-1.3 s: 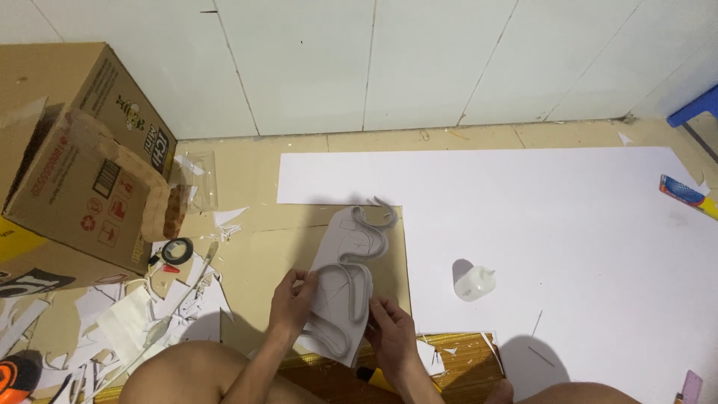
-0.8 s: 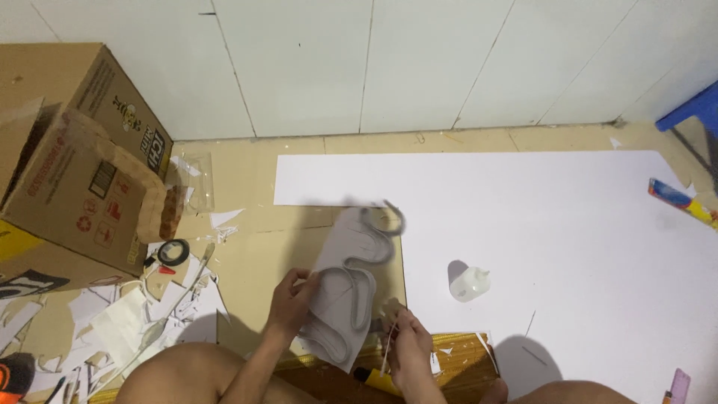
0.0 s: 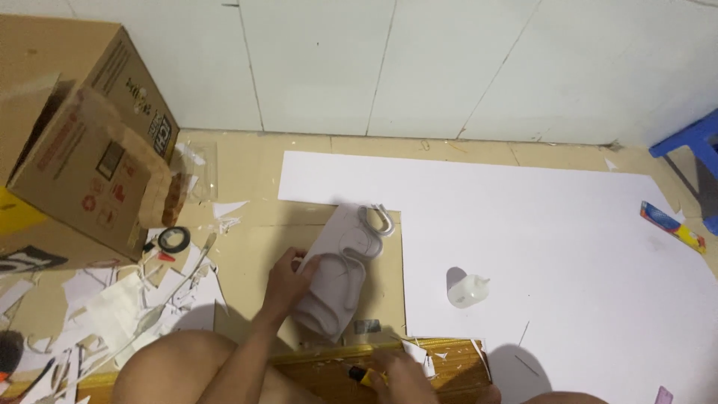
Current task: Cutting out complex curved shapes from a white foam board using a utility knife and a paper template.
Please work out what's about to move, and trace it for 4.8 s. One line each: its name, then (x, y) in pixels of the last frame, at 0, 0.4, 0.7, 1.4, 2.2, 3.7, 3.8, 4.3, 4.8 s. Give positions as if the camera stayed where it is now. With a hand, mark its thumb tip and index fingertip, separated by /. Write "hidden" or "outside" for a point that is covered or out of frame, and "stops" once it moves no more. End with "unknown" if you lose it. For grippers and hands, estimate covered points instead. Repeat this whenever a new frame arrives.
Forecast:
yellow and black utility knife: (367, 378) (367, 378) (372, 370) (373, 354) (321, 305) (310, 300) (311, 300) (319, 296) (322, 290)
left hand: (316, 262)/(309, 259) (319, 261)/(310, 257) (315, 274)/(306, 254) (318, 332)/(306, 259) (293, 279)/(296, 273) stops
right hand: (374, 376)/(367, 365) (385, 375)/(381, 360) (381, 383)/(381, 358) (375, 363)/(375, 364) (323, 295)/(330, 273) (314, 294)/(314, 303) (314, 297)/(314, 302) (321, 298)/(319, 303) (335, 303)/(320, 288)

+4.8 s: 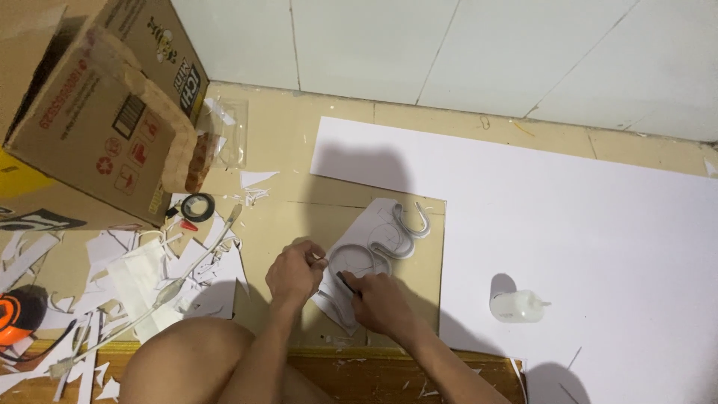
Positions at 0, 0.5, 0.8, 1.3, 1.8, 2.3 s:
yellow and black utility knife: (350, 287) (355, 290) (357, 295) (362, 303) (364, 309) (366, 312)
right hand: (361, 298)/(344, 277) (368, 311)/(351, 283) (369, 308)/(354, 289) (376, 317)/(361, 293) (377, 324)/(365, 303) (378, 334)/(370, 307)

